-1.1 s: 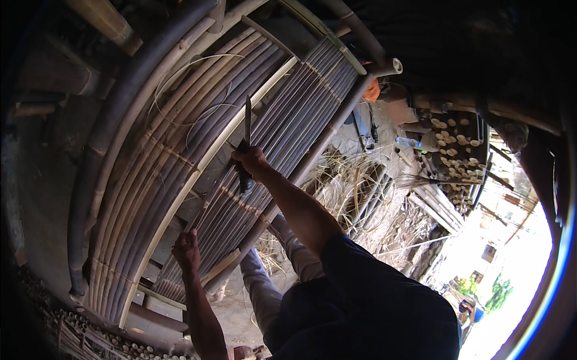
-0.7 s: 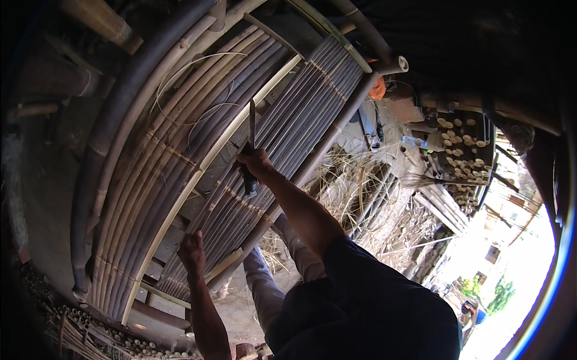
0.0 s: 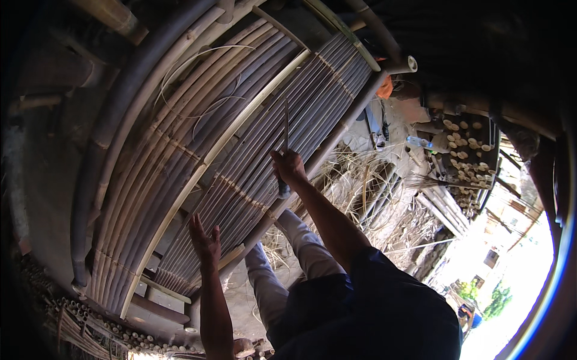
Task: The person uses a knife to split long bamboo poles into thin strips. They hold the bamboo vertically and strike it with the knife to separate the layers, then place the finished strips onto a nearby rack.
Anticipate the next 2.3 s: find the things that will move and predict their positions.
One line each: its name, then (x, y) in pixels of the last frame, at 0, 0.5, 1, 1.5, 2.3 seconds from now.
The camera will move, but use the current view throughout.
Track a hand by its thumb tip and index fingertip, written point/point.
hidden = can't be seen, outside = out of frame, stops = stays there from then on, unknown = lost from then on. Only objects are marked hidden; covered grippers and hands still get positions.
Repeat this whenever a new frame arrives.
long knife with dark handle: (286, 148) (342, 80) (346, 102) (350, 213) (369, 284)
long thin bamboo strip: (237, 162) (237, 162) (257, 132) (314, 164) (383, 291)
left hand: (216, 225)/(195, 212) (221, 215)/(197, 200) (214, 206)/(204, 207) (213, 284)/(210, 288) (204, 316)/(196, 312)
right hand: (273, 153)/(279, 153) (341, 89)/(336, 69) (331, 105)/(339, 104) (339, 209)/(333, 212) (362, 288)/(355, 284)

